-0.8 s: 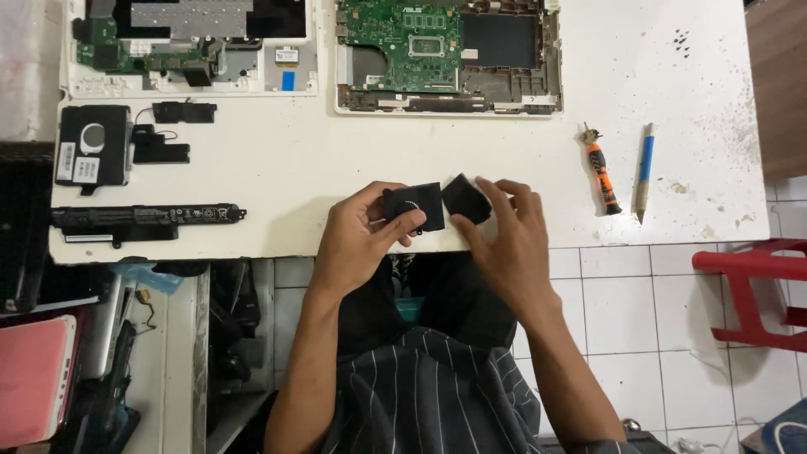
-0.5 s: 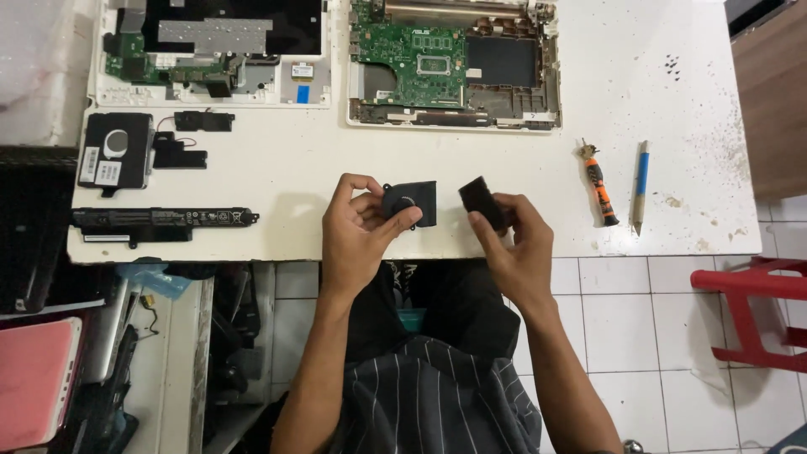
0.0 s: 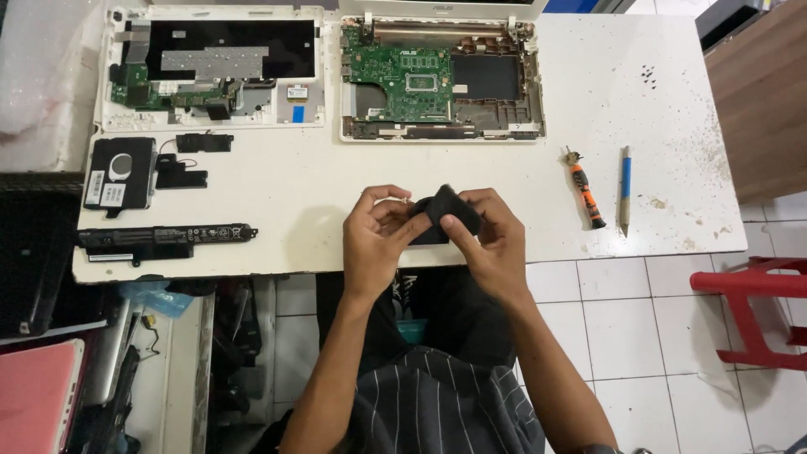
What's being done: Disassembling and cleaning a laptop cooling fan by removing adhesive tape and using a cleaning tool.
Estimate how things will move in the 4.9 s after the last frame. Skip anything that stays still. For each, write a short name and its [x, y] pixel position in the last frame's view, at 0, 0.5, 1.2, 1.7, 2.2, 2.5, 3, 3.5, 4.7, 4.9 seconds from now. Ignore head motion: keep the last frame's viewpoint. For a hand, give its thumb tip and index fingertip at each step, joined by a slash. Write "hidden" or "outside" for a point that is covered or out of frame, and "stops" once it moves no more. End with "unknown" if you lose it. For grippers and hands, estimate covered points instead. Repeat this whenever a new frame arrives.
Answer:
black laptop cooling fan: [427, 222] [430, 215] [423, 209] [425, 211] [425, 209] [428, 213] [429, 213] [418, 196] [414, 202] [414, 204]
black cleaning sponge pad: [454, 211] [454, 202] [446, 211] [455, 200] [457, 205] [447, 220] [464, 203] [457, 212] [444, 207] [461, 193]
left hand: [435, 218]/[412, 194] [416, 208]/[413, 183] [406, 211]/[386, 179] [405, 211]/[388, 183] [409, 212]/[386, 181] [408, 211]/[387, 180] [420, 210]/[398, 180] [424, 206]/[420, 198] [415, 214]/[412, 213] [416, 215]/[413, 214]
right hand: [444, 217]/[461, 230] [444, 203]/[464, 193] [433, 211]/[417, 209] [446, 192]/[443, 190] [447, 201]/[437, 212] [433, 215]/[426, 226] [439, 205]/[442, 196] [435, 205]/[448, 204] [429, 207]/[419, 208] [450, 193]/[438, 197]

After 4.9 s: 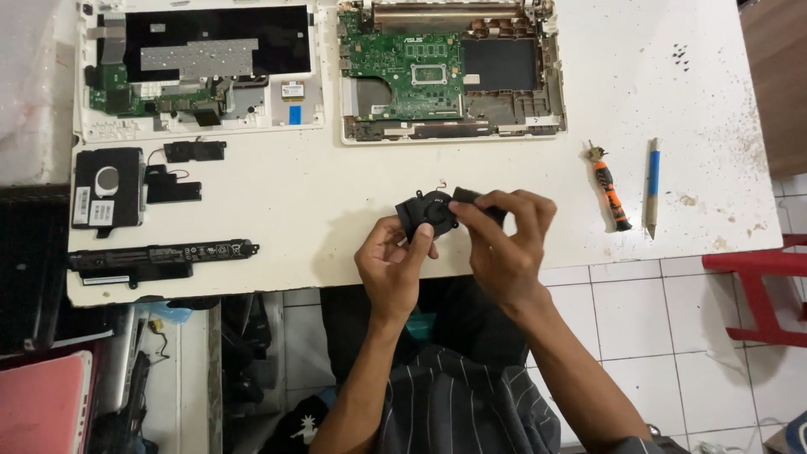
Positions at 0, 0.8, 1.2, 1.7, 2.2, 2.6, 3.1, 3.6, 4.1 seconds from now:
black cleaning sponge pad: [479, 206] [473, 220] [473, 218] [474, 215] [475, 211] [483, 213] [469, 207] [473, 211] [467, 223]
left hand: [428, 226]/[425, 225] [450, 235]/[428, 192] [448, 235]/[413, 193] [441, 230]/[435, 217] [438, 228]/[442, 235] [442, 233]/[444, 241] [440, 231]/[445, 240] stops
right hand: [467, 205]/[453, 210] [460, 213]/[457, 206] [460, 216]/[447, 213] [454, 214]/[451, 205] [458, 212]/[457, 200] [481, 202]/[454, 202] [475, 202]/[447, 202] [472, 200]/[450, 212] [454, 217]/[448, 219]

